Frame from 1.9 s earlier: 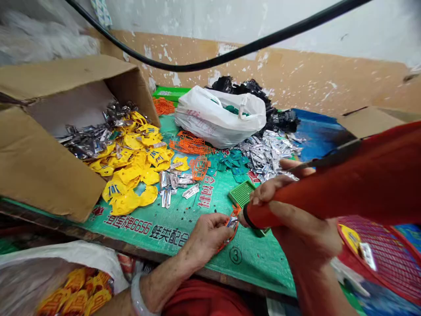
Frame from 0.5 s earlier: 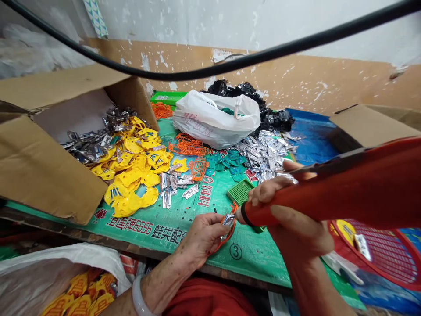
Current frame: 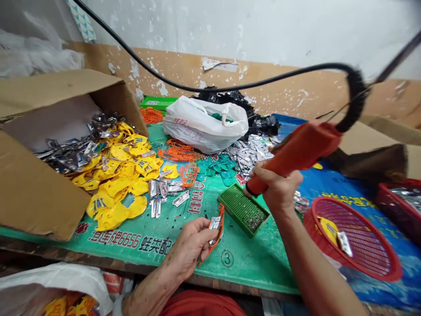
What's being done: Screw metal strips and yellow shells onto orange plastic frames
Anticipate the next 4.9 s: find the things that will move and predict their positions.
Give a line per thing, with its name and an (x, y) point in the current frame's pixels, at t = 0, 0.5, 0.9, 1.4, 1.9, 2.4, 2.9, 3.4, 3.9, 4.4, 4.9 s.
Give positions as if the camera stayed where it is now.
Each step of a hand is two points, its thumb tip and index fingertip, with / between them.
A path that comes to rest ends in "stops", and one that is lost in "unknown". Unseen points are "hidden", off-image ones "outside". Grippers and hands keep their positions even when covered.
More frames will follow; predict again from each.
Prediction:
orange electric screwdriver: (293, 156) (276, 157) (275, 158) (275, 158) (277, 158) (280, 159) (280, 159) (278, 159) (292, 157) (310, 183) (299, 198)
left hand: (222, 230)/(217, 233) (218, 229)/(216, 230) (219, 229)/(217, 231) (218, 227)/(216, 232) (219, 224)/(216, 231) (217, 226)/(216, 227) (218, 226)/(218, 226) (218, 225)/(218, 226) (219, 225)/(217, 226) (217, 222)/(218, 229) (222, 226)/(223, 238)
right hand: (254, 168)/(259, 169) (249, 166)/(253, 166) (248, 166)/(253, 167) (247, 166)/(254, 166) (249, 166)/(255, 164) (253, 166)/(258, 164) (252, 166)/(257, 165) (249, 167)/(254, 169) (258, 165)/(261, 166) (267, 189)/(278, 177) (245, 207)/(263, 193)

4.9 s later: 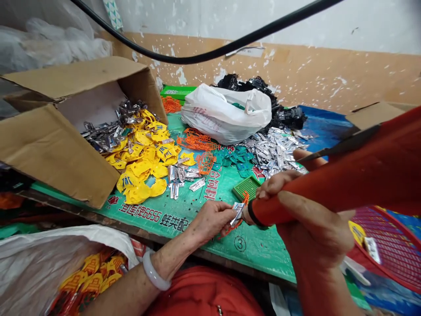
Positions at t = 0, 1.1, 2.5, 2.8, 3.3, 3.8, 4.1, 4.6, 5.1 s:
orange electric screwdriver: (342, 182) (394, 192) (387, 187) (395, 181) (402, 181) (385, 180) (382, 181) (395, 176) (377, 183)
orange plastic frame with metal strips and teal center: (236, 217) (243, 225) (239, 229) (238, 236) (239, 232) (236, 232) (236, 230) (235, 226) (239, 230)
left hand: (239, 212)/(239, 223) (247, 221)/(247, 229) (240, 221)/(246, 215) (243, 225)/(246, 228) (244, 230)/(245, 233) (242, 226)/(242, 228) (242, 225)/(241, 227) (237, 221)/(237, 208) (243, 226)/(242, 216)
right hand: (275, 189)/(296, 176) (286, 206)/(301, 210) (282, 199)/(292, 201) (286, 194)/(294, 199) (287, 194)/(299, 201) (288, 194)/(297, 193) (286, 193)/(298, 193) (296, 195)/(310, 195) (280, 205)/(296, 210)

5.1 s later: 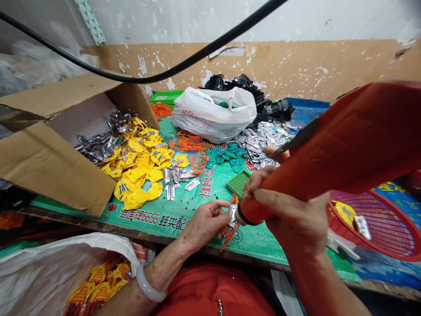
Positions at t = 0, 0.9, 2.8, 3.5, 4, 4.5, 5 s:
orange electric screwdriver: (326, 160) (322, 173) (278, 117) stops
orange plastic frame with metal strips and teal center: (232, 221) (228, 231) (200, 243) (207, 241) (207, 242) (200, 221) (182, 230)
left hand: (234, 217)/(235, 209) (241, 216)/(239, 212) (200, 221)/(199, 226) (213, 245)/(206, 244) (204, 238)/(202, 222) (182, 204)/(176, 194) (169, 208)/(174, 206)
right hand: (253, 190)/(266, 193) (239, 204)/(252, 211) unknown

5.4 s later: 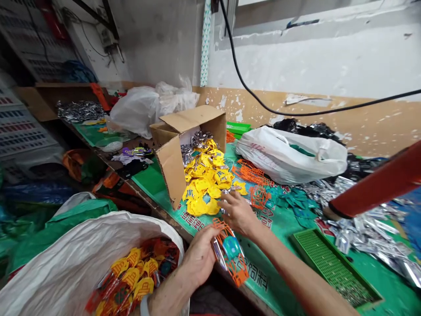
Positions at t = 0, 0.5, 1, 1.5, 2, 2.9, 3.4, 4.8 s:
orange plastic frame with metal strips and teal center: (230, 252) (228, 245) (272, 253) (283, 263) (294, 261) (292, 257) (286, 258) outside
yellow plastic shell with blue stripes: hidden (239, 204) (283, 251) (305, 263) (307, 272) (343, 295) (335, 292) (304, 286)
left hand: (223, 230)/(223, 228) (226, 228)/(230, 222) (286, 262)/(289, 263) (289, 268)/(304, 267) (287, 279)/(322, 261) (316, 295)/(338, 281) (305, 303)/(333, 287) (315, 291)/(318, 305)
right hand: (225, 213)/(220, 210) (246, 212)/(238, 214) (295, 255)/(282, 236) (294, 279)/(293, 241) (306, 297)/(310, 255) outside/(343, 272) outside/(339, 273) (366, 278)/(358, 257)

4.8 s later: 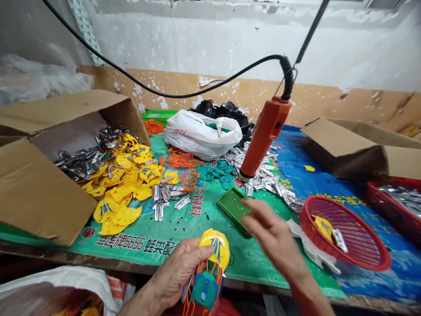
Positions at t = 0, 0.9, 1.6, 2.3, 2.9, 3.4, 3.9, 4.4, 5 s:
orange electric screwdriver: (264, 138) (257, 152) (257, 155) (256, 156) (272, 149) (276, 171) (270, 173) (271, 173) (274, 178)
orange plastic frame with metal strips and teal center: (205, 286) (215, 261) (214, 257) (215, 257) (213, 256) (215, 260) stops
yellow plastic shell with blue stripes: (214, 247) (221, 232) (219, 229) stops
left hand: (218, 247)/(226, 254) (225, 233)/(228, 243) (223, 229)/(228, 240) (222, 229)/(227, 236) (223, 227)/(224, 234) (224, 226)/(227, 232) (222, 226)/(226, 233) (223, 225)/(227, 232) (223, 227)/(227, 236)
right hand: (244, 217)/(242, 203) (237, 158)/(244, 148) (237, 161)/(244, 160) (235, 163)/(241, 159) (243, 158)/(252, 145) (241, 188)/(251, 165) (233, 190)/(239, 172) (231, 193)/(237, 193) (229, 198)/(233, 182)

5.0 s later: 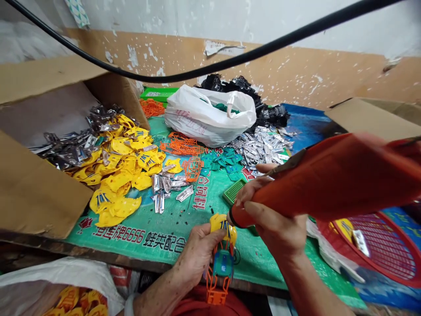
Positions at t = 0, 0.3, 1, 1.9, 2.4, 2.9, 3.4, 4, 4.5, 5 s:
orange electric screwdriver: (319, 183) (343, 174) (286, 147) (284, 147) (348, 172) (338, 192) (333, 191) (331, 209) (333, 217) (312, 144)
left hand: (231, 228)/(234, 235) (230, 228)/(232, 233) (229, 224)/(232, 231) (232, 229)/(230, 234) (227, 224)/(227, 226) (225, 222)/(226, 224) (225, 222)/(224, 226) (226, 222)/(223, 228) stops
right hand: (243, 202)/(250, 181) (265, 189)/(278, 156) (256, 151)/(262, 152) (254, 152)/(261, 152) (278, 186)/(291, 160) (267, 206)/(287, 163) (263, 205)/(275, 169) (262, 219)/(277, 180) (252, 221)/(267, 186) (271, 152)/(279, 148)

